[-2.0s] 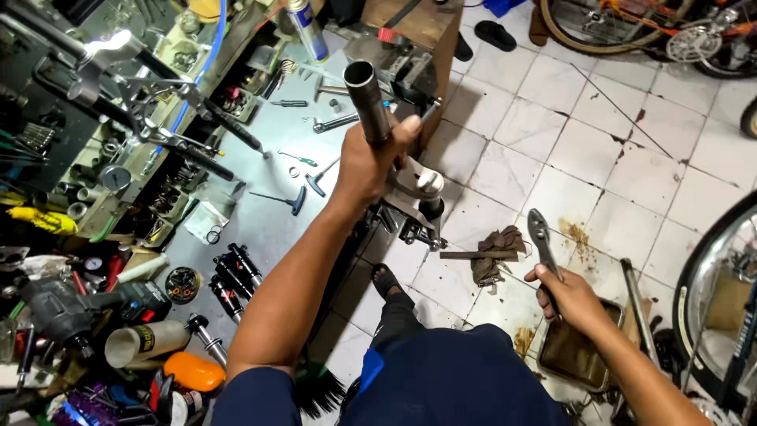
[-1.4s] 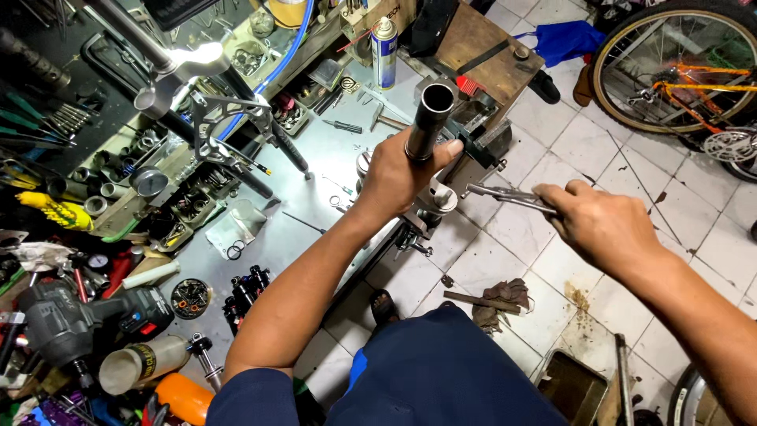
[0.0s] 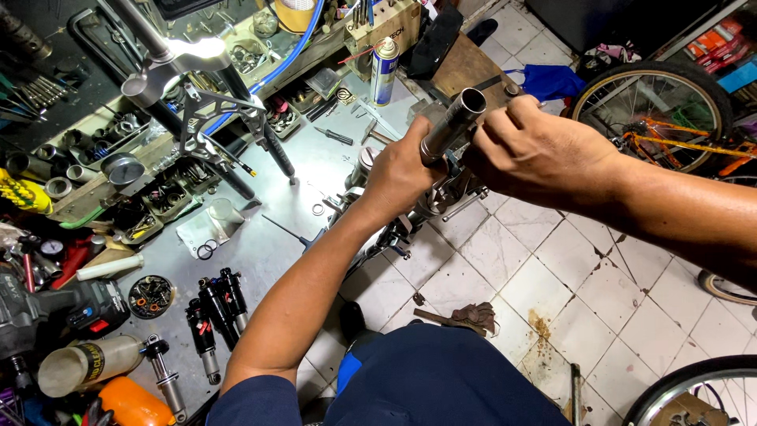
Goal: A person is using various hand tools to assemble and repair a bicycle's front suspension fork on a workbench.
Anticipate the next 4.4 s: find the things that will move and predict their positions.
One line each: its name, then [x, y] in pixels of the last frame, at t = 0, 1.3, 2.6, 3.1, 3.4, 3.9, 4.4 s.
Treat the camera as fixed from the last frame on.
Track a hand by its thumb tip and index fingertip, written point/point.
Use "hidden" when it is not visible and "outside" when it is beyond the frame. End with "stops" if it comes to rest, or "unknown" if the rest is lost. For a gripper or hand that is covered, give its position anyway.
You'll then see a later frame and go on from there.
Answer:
silver suspension fork with bare steerer tube: [414, 180] [391, 189] [365, 170] [375, 186] [375, 172] [388, 172] [390, 173]
large metal pliers: [479, 136] [503, 201] [515, 126] [462, 97] [452, 72] [455, 62] [462, 75]
left hand: [441, 167]/[429, 145] [424, 154]/[405, 158] [393, 147]/[374, 150] [389, 188]/[376, 170] [389, 174]/[376, 170] [404, 169]/[388, 162] [405, 172]/[391, 161]
right hand: [487, 144]/[488, 147] [528, 200]/[514, 217] [553, 62]/[522, 73] [499, 27]/[481, 17] [472, 39]/outside [473, 27]/[444, 35] [481, 3]/[479, 21]

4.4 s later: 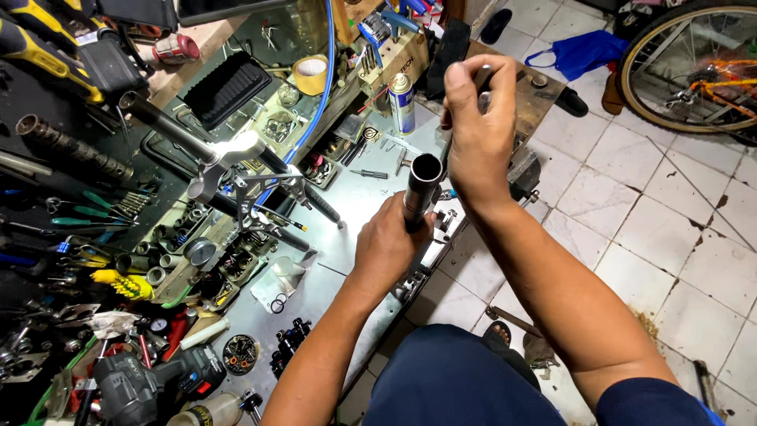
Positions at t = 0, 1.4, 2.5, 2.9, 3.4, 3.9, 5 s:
silver suspension fork with bare steerer tube: [416, 219] [392, 235] [395, 233] [400, 208] [420, 174] [415, 196] [423, 180]
large metal pliers: [455, 133] [436, 189] [440, 173] [441, 143] [454, 86] [482, 77] [472, 130]
left hand: [431, 216]/[416, 206] [401, 223]/[383, 232] [416, 228]/[396, 208] [416, 214]/[401, 191] [436, 173]/[410, 187] [432, 193]/[403, 192] [423, 190]/[395, 179]
right hand: [454, 69]/[460, 79] [438, 167]/[395, 203] [407, 138]/[410, 170] [421, 126]/[423, 138] [441, 30]/[438, 53] [487, 8]/[422, 22] [479, 70]/[448, 110]

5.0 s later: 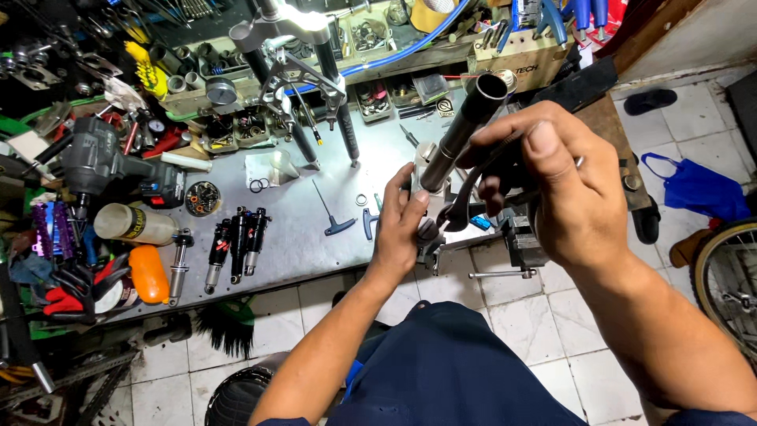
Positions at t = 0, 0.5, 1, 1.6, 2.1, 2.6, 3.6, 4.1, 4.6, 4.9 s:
silver suspension fork with bare steerer tube: [433, 187] [438, 184] [424, 182] [419, 183] [416, 198] [408, 206] [411, 203] [414, 170] [416, 176] [414, 178]
large metal pliers: [485, 180] [472, 179] [444, 178] [426, 184] [433, 192] [433, 200] [449, 167] [454, 124] [448, 143] [447, 132]
left hand: [424, 195]/[413, 165] [422, 193]/[415, 163] [404, 194]/[401, 164] [404, 202]/[395, 169] [388, 205]/[385, 170] [367, 157]/[391, 175] [409, 217]/[390, 187] [407, 177]/[394, 154] [412, 185]/[394, 158] [415, 189]/[386, 168]
right hand: [534, 126]/[483, 142] [542, 117]/[491, 131] [477, 117]/[434, 130] [458, 132]/[431, 159] [475, 130]/[448, 160] [448, 112]/[444, 154] [452, 92]/[423, 107] [451, 23]/[438, 43] [440, 40]/[453, 83] [432, 35]/[445, 74]

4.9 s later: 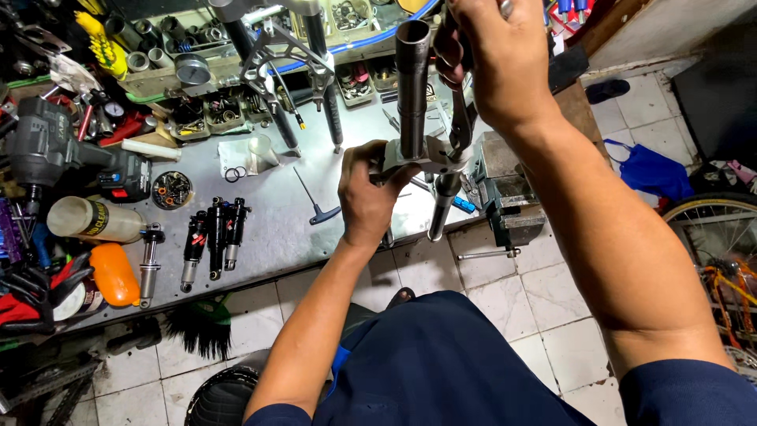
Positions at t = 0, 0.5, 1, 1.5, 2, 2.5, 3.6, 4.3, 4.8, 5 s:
silver suspension fork with bare steerer tube: [414, 156] [417, 157] [392, 168] [361, 161] [357, 172] [372, 166] [319, 180] [342, 183] stops
large metal pliers: [461, 101] [519, 104] [495, 272] [502, 256] [498, 244] [611, 179] [557, 153] [565, 151] stops
small hammer with wooden handle: [450, 157] [450, 157] [450, 157] [450, 157] [450, 157] [450, 157] [450, 157] [436, 146] [451, 149] [461, 136]
left hand: [415, 167]/[384, 147] [400, 178]/[382, 165] [379, 185]/[352, 170] [350, 181]/[323, 165] [338, 197]/[316, 173] [349, 182]/[330, 160] [290, 188]/[279, 178] [360, 190]/[313, 189] [351, 178]/[309, 178] [359, 162]/[334, 154]
right hand: outside/[460, 39] outside [511, 193]/[493, 221] [472, 245]/[469, 257] [484, 245]/[475, 237] [603, 180]/[608, 173] [547, 171]/[551, 166] [447, 165]/[438, 148] [454, 165]/[458, 161] [466, 157]/[468, 150]

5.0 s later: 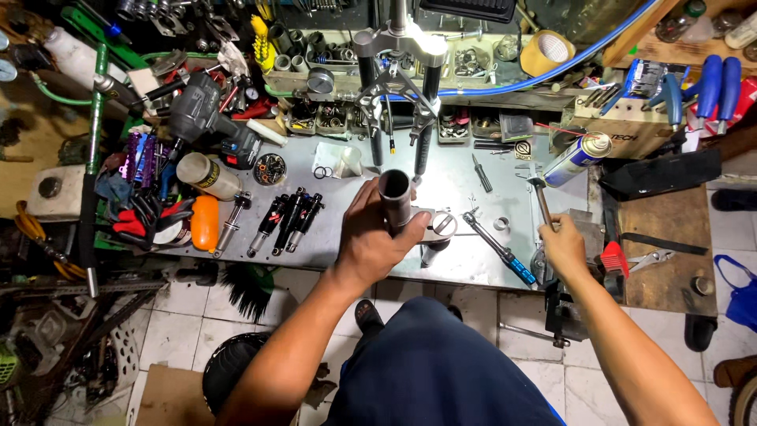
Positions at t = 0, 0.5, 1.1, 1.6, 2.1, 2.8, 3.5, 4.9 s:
silver suspension fork with bare steerer tube: [405, 222] [404, 212] [408, 208] [406, 208] [398, 212] [396, 227] [369, 233] [368, 246]
small hammer with wooden handle: [543, 206] [515, 201] [540, 198] [489, 192] [478, 208] [457, 162] [459, 235] [442, 206]
left hand: [429, 211]/[410, 197] [435, 182]/[418, 200] [434, 175]/[414, 196] [437, 173]/[412, 200] [423, 176]/[403, 202] [390, 150]/[396, 174] [393, 151]/[378, 160] [382, 188]/[369, 187]
right hand: [541, 229]/[546, 222] [562, 254]/[555, 211] [572, 241]/[578, 206] [542, 237]/[525, 192] [526, 245]/[511, 207] [438, 208]/[453, 208] [511, 278]/[492, 234] [487, 236]/[470, 201]

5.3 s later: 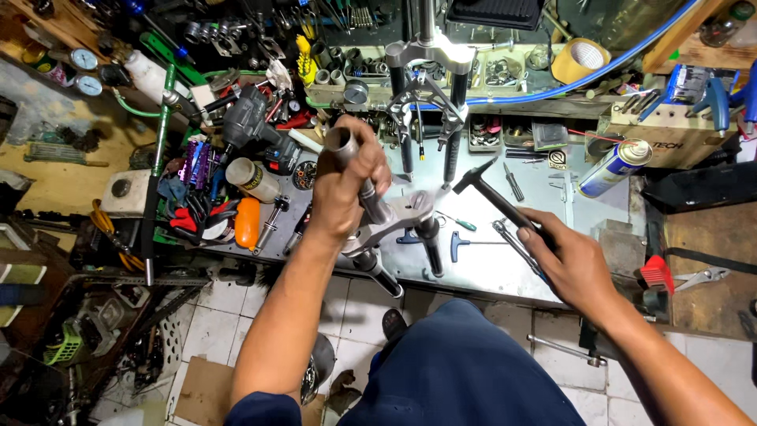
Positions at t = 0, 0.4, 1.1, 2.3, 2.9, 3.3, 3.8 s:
silver suspension fork with bare steerer tube: [384, 219] [390, 220] [382, 208] [362, 198] [329, 226] [344, 221] [372, 204]
small hammer with wooden handle: [500, 204] [456, 214] [449, 202] [553, 220] [541, 221] stops
blue T-handle hex key: [465, 244] [465, 244] [465, 244] [465, 244] [465, 244] [449, 226] [454, 234]
left hand: [367, 150]/[371, 151] [383, 174]/[382, 184] [378, 163]/[381, 171] [330, 153]/[326, 150] [333, 209]/[316, 193] [355, 217]/[333, 183] [387, 212]/[367, 193]
right hand: [522, 231]/[518, 211] [504, 246]/[483, 215] [495, 232]/[477, 205] [561, 238]/[566, 226] [543, 246]/[552, 228] [449, 259]/[461, 243] [463, 266]/[475, 256]

